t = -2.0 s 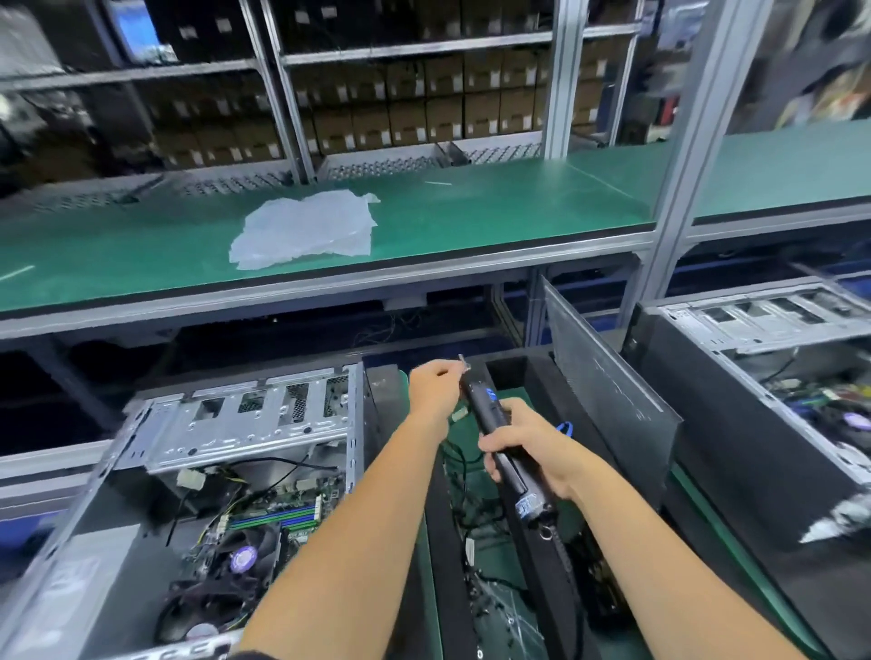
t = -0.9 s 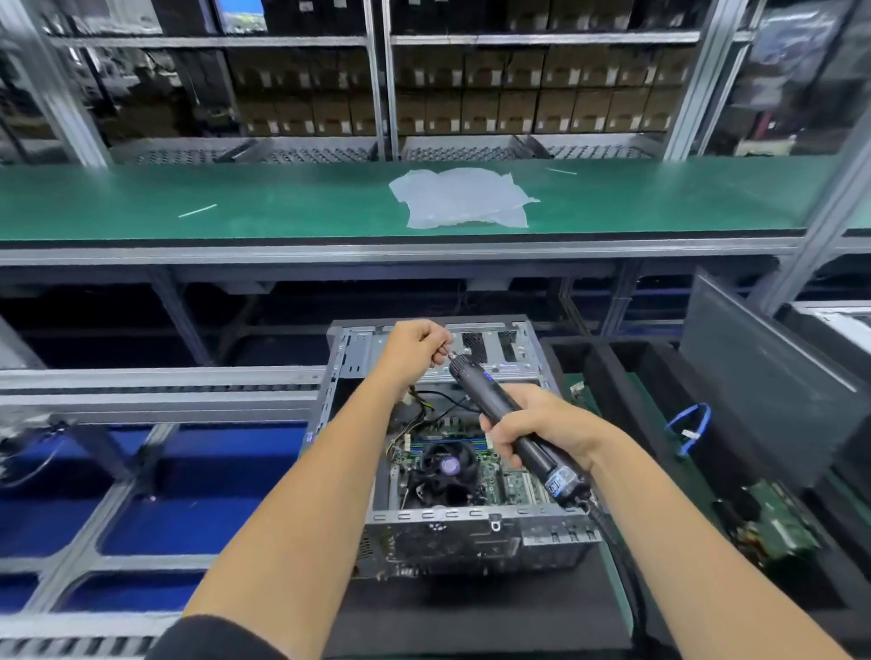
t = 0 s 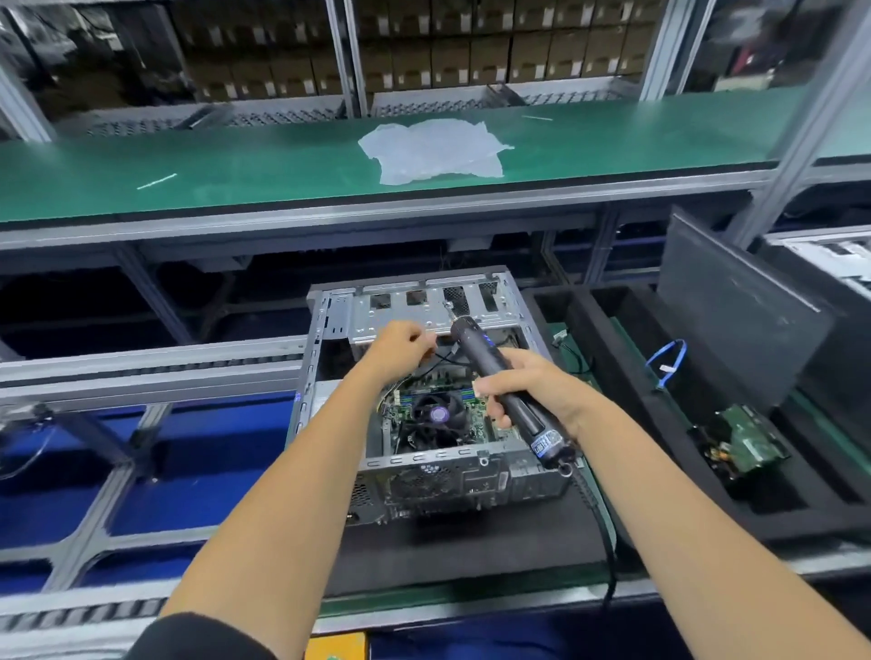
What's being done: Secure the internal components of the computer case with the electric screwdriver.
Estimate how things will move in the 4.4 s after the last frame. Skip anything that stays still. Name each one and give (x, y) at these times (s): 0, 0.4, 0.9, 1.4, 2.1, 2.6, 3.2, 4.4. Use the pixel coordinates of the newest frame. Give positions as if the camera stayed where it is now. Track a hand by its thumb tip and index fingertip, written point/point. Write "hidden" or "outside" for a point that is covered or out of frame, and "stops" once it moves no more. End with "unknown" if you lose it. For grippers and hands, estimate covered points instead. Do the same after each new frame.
black electric screwdriver: (510, 391) (539, 429) (543, 542) (545, 632) (528, 640) (516, 645) (504, 645) (498, 633)
left hand: (432, 331)/(433, 351) (471, 430)/(444, 438) (428, 432)/(413, 450) (442, 444)/(436, 454) (446, 433)/(423, 459) (442, 433)/(424, 460) stops
right hand: (472, 391)/(474, 374) (501, 428)/(506, 408) (505, 550)/(497, 507) (501, 639)/(503, 602) (487, 642)/(493, 603) (476, 643)/(481, 600) (461, 640)/(465, 588) (454, 659)/(461, 570)

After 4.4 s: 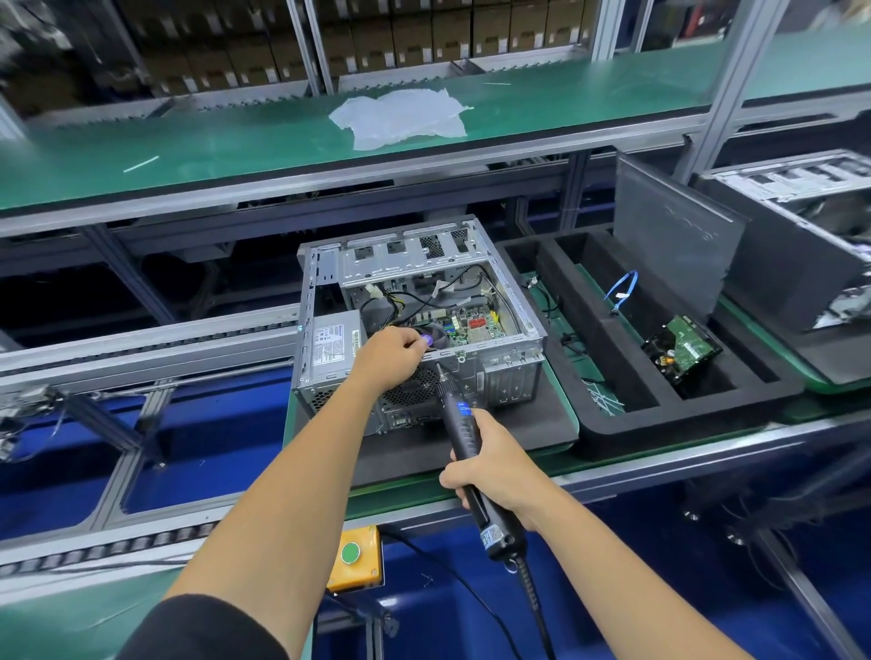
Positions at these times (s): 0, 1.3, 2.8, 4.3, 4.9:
black electric screwdriver: (476, 464) (666, 319) (642, 330) (637, 284) (532, 336)
left hand: (421, 338)/(407, 357) (602, 287)/(589, 298) (583, 371)/(583, 375) (551, 232)/(564, 230) (457, 273)/(473, 266)
right hand: (443, 481)/(446, 429) (636, 312)/(642, 302) (621, 322)/(620, 317) (619, 293)/(613, 267) (510, 350)/(492, 305)

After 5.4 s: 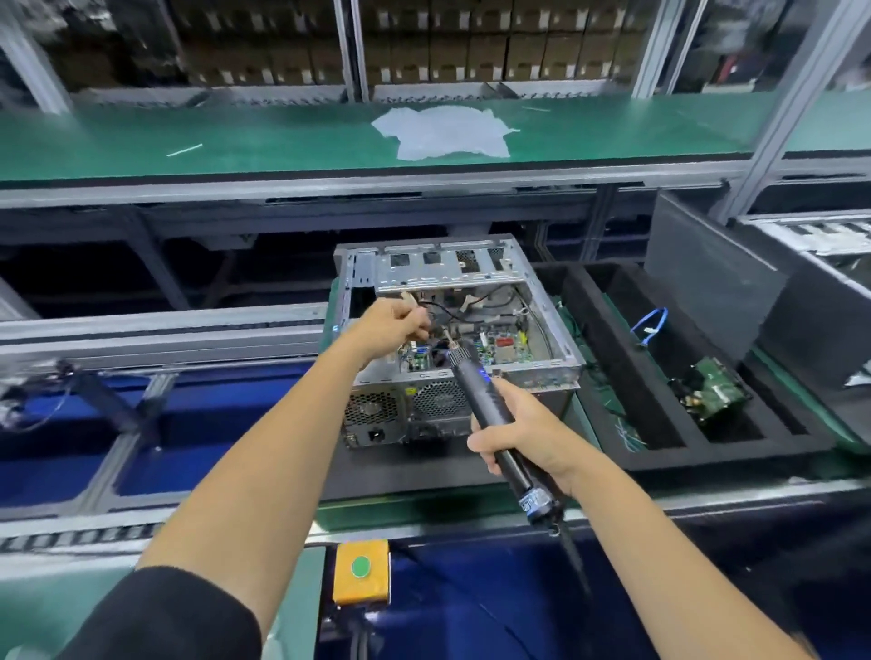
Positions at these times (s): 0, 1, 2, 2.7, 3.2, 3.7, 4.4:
black electric screwdriver: (501, 433) (464, 498) (451, 506) (447, 503) (447, 496) (510, 416) (706, 369)
left hand: (423, 307)/(430, 325) (414, 355)/(407, 376) (414, 356)/(413, 373) (413, 360)/(398, 381) (416, 367)/(397, 384) (463, 319)/(460, 335) (642, 295)/(657, 299)
right hand: (466, 446)/(465, 390) (434, 515)/(434, 459) (411, 515)/(419, 465) (413, 512)/(418, 458) (411, 507)/(417, 456) (474, 426)/(478, 377) (691, 371)/(674, 337)

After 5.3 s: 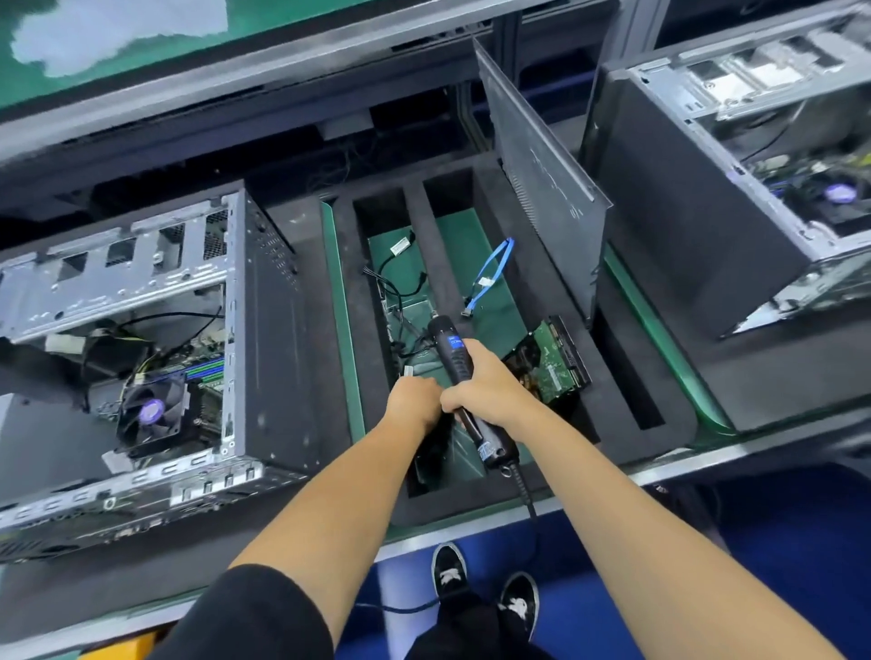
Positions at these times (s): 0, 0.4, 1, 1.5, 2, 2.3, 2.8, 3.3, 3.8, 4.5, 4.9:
black electric screwdriver: (472, 391) (471, 393) (480, 381) (476, 407) (474, 403) (477, 400) (479, 400) (478, 401) (479, 398) (437, 377) (387, 417)
left hand: (425, 391)/(426, 398) (427, 395)/(431, 393) (426, 343)/(432, 345) (412, 395)/(420, 387) (422, 393)/(429, 395) (423, 400)/(428, 394) (430, 416)/(433, 405) (436, 424)/(441, 412) (436, 435)/(444, 421) (359, 282)/(364, 286) (299, 280)/(315, 272)
right hand: (445, 405)/(445, 361) (446, 407)/(446, 367) (456, 395)/(455, 358) (451, 420)/(456, 383) (452, 415)/(457, 375) (458, 411)/(459, 377) (460, 411)/(461, 377) (460, 410)/(463, 378) (458, 413)/(463, 380) (407, 387)/(411, 353) (357, 442)/(350, 390)

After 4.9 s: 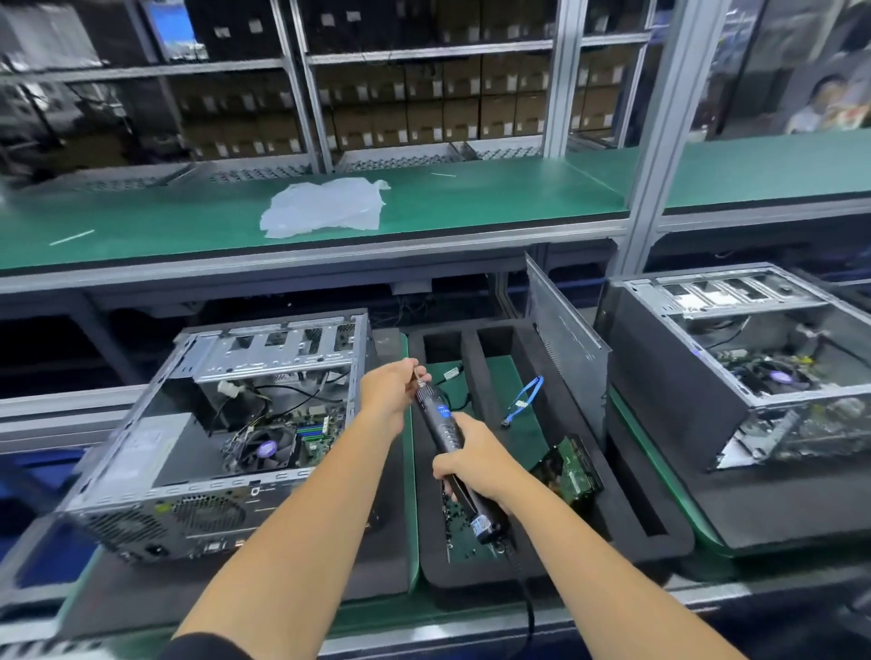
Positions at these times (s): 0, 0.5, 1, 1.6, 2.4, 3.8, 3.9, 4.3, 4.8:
black electric screwdriver: (459, 459) (336, 520) (199, 655) outside outside outside outside outside outside
left hand: (407, 368)/(419, 364) (304, 392)/(308, 399) (196, 482)/(203, 488) (209, 545)/(216, 555) (236, 552)/(249, 550) (244, 542)/(254, 543) (247, 543)/(256, 543) (245, 539)/(251, 543) (234, 543)/(241, 544)
right hand: (438, 470)/(435, 439) (300, 535)/(320, 469) outside/(185, 597) outside outside/(217, 641) outside/(211, 639) outside/(215, 636) outside/(212, 640) outside/(211, 634)

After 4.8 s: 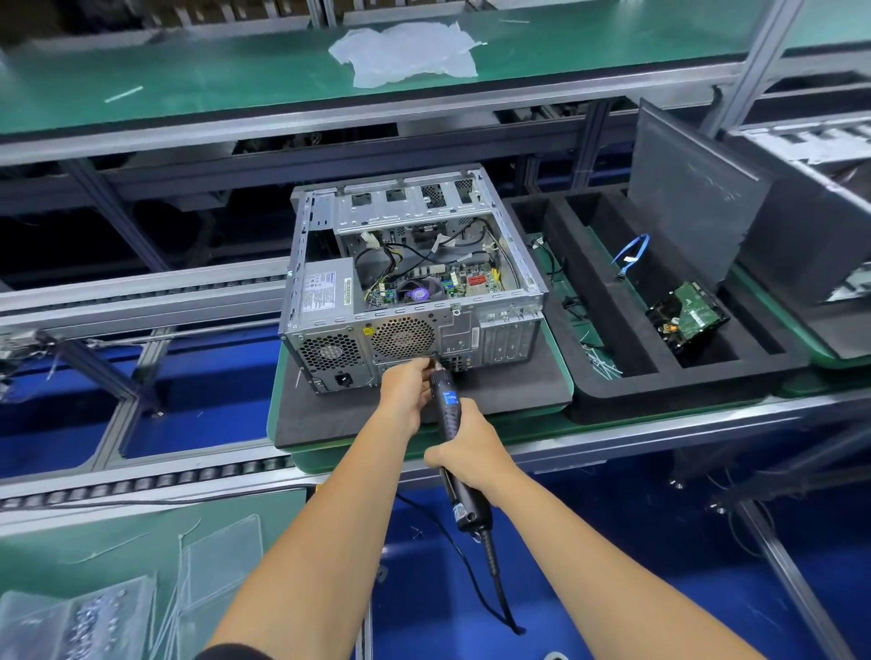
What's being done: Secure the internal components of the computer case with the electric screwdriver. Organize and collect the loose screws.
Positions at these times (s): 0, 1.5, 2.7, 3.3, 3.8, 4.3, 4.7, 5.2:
black electric screwdriver: (459, 448) (465, 448) (475, 446) (546, 314) (665, 298) (648, 319) (649, 312) (647, 312)
left hand: (427, 361)/(434, 362) (435, 298)/(439, 299) (433, 294)/(422, 300) (515, 182)/(519, 196) (623, 235)/(628, 244) (581, 328)/(581, 330) (589, 337)/(588, 341) (599, 343)/(604, 347)
right hand: (426, 459)/(442, 420) (439, 455)/(452, 417) (447, 444)/(457, 420) (515, 314)/(524, 279) (644, 284)/(644, 267) (632, 315)/(630, 303) stops

